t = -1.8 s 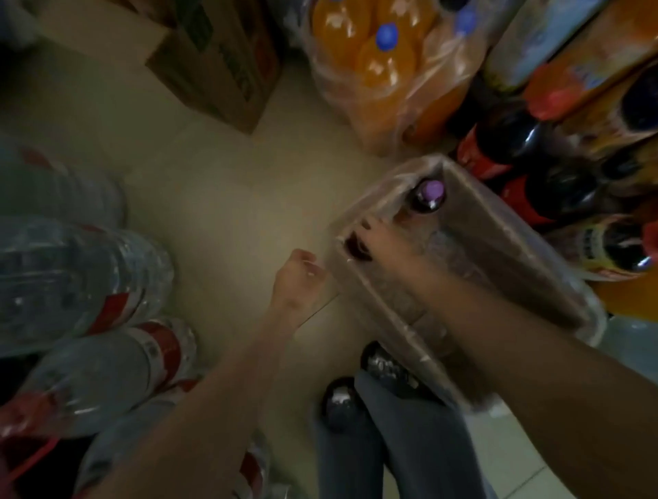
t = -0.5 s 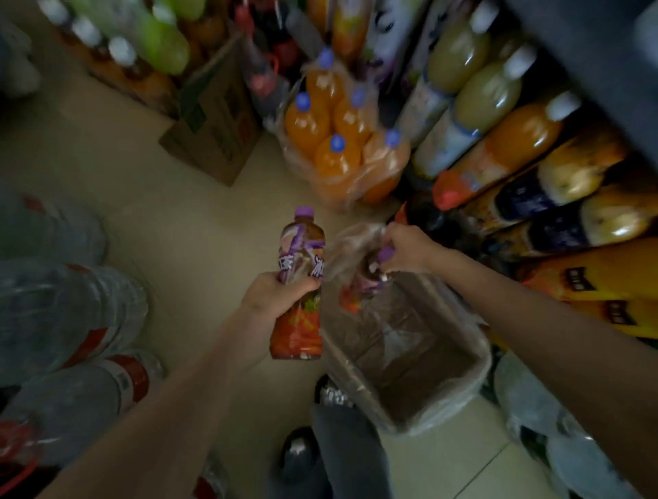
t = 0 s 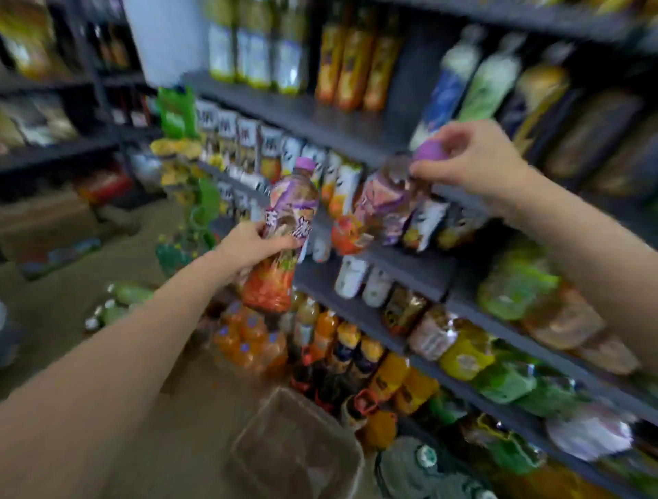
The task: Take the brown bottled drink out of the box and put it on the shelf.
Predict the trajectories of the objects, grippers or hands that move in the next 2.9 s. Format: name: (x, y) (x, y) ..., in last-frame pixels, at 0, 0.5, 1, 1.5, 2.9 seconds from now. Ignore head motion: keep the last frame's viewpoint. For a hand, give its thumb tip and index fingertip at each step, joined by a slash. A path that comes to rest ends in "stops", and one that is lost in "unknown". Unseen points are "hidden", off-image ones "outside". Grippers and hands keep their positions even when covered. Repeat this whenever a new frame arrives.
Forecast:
brown tea bottle with purple cap: (283, 239) outside outside outside outside
brown tea bottle with purple cap: (382, 204) outside outside outside outside
left hand: (301, 239)/(288, 241) outside outside outside outside
right hand: (405, 172)/(416, 162) outside outside outside outside

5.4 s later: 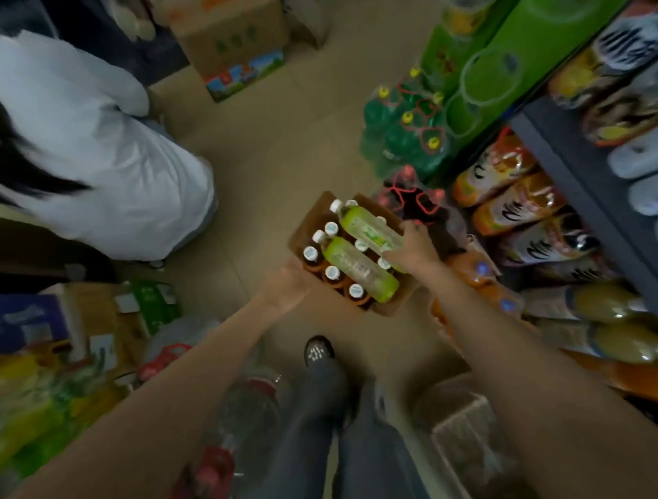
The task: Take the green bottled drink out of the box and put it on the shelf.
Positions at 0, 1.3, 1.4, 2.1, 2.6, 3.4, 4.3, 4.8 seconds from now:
green drink bottle with white cap: (358, 268) (316, 270) (340, 278) hidden hidden hidden hidden hidden
green drink bottle with white cap: (372, 233) (377, 254) (411, 256) hidden hidden hidden hidden hidden
left hand: (306, 276)/(303, 268) (332, 261)/(320, 259) (359, 265)/(345, 256) unknown
right hand: (380, 255)/(400, 230) (366, 263)/(373, 261) (400, 266)/(395, 262) unknown

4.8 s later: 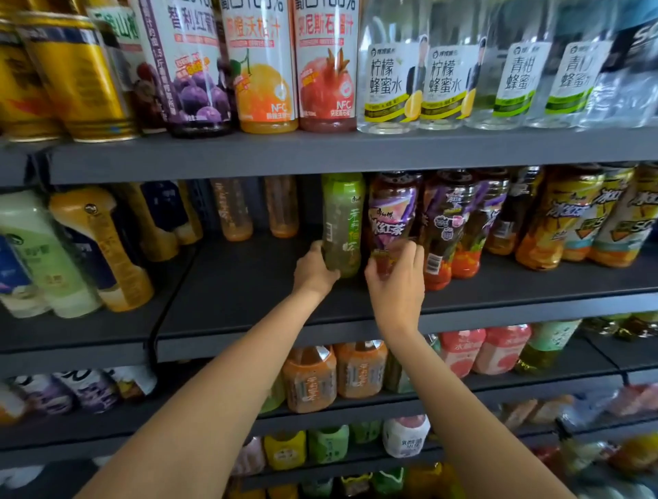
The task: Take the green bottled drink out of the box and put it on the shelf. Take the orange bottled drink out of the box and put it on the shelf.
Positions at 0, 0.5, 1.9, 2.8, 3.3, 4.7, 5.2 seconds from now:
brown tea bottle with purple cap: (391, 223) (385, 241) stops
green drink bottle with white cap: (342, 221) (326, 227) stops
orange drink bottle with white cap: hidden hidden outside outside outside outside (164, 268)
orange drink bottle with white cap: hidden hidden outside outside outside (93, 371) (244, 258)
left hand: (338, 268)/(325, 243) (19, 412)/(19, 393) outside outside outside outside (194, 283)/(164, 253)
right hand: (373, 258)/(388, 247) (105, 346)/(115, 322) outside outside outside (30, 252)/(82, 265) (208, 255)/(253, 208)

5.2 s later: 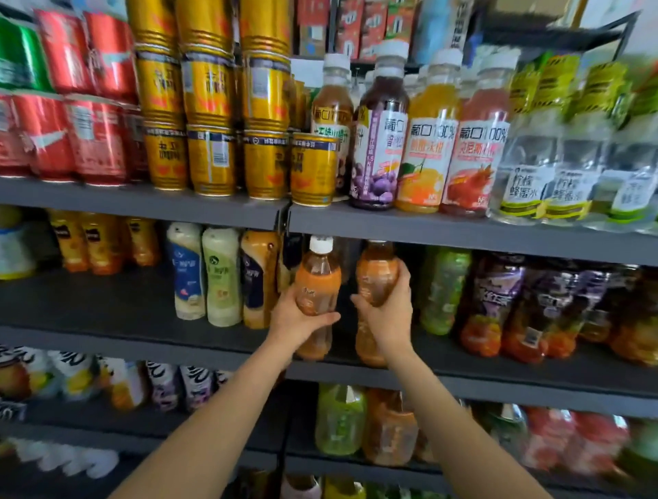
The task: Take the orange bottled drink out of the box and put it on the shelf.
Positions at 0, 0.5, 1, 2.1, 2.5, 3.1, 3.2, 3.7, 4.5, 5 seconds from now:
orange drink bottle with white cap: (316, 298) (321, 291) (343, 272) hidden hidden hidden hidden hidden hidden hidden
orange drink bottle with white cap: (376, 301) (371, 274) stops
orange drink bottle with white cap: outside outside outside outside outside outside outside outside outside (43, 437)
left hand: (339, 314)/(314, 287) (334, 336)/(308, 306) (350, 300)/(328, 287) unknown
right hand: (352, 294)/(389, 263) (355, 289)/(377, 288) (373, 313)/(377, 300) outside outside outside outside outside outside (52, 321)/(60, 327)

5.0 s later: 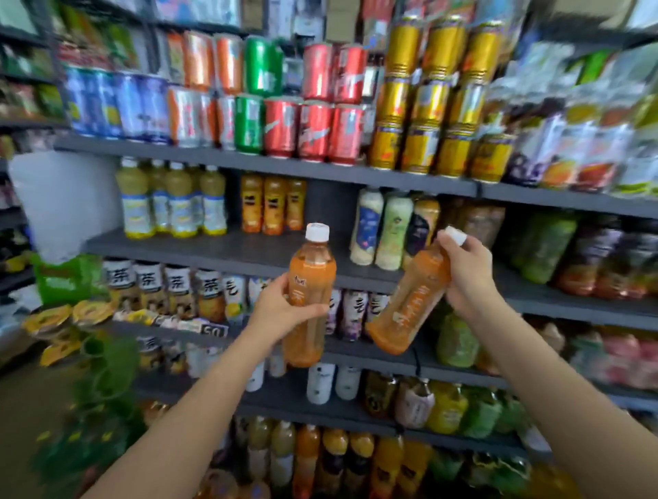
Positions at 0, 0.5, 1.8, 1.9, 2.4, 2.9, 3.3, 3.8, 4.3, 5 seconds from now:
orange drink bottle with white cap: (308, 296) (478, 255) (483, 243) (484, 243) (498, 240) (504, 237) stops
orange drink bottle with white cap: (414, 293) (556, 261) (518, 238) (517, 239) (523, 237) (523, 237) hidden hidden hidden hidden
left hand: (328, 306)/(311, 284) (496, 268)/(472, 247) (494, 267)/(468, 253) (494, 267)/(468, 253) (492, 272)/(479, 252) (394, 287)/(389, 277) outside outside outside outside
right hand: (440, 231)/(440, 234) (575, 221)/(582, 224) (504, 247)/(521, 243) (500, 252)/(520, 247) (492, 249)/(504, 239) (438, 255)/(440, 241) (195, 425)/(191, 411) outside outside outside

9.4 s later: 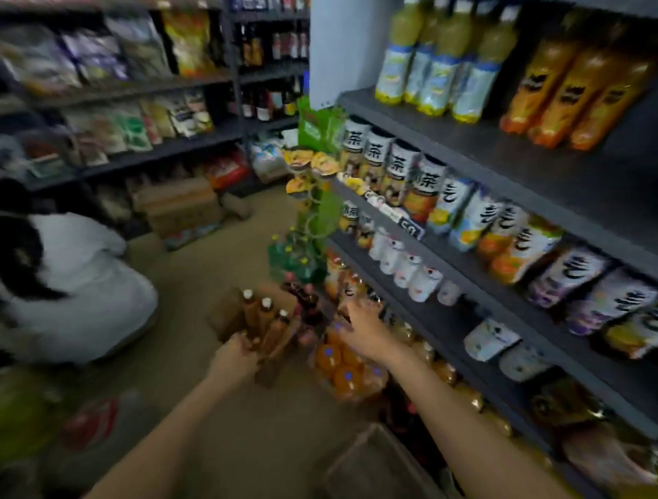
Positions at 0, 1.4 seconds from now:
orange drink bottle with white cap: (251, 311) (213, 285)
left hand: (268, 350)/(256, 354) (229, 309)/(219, 297)
right hand: (336, 325)/(339, 307) (217, 284)/(216, 281)

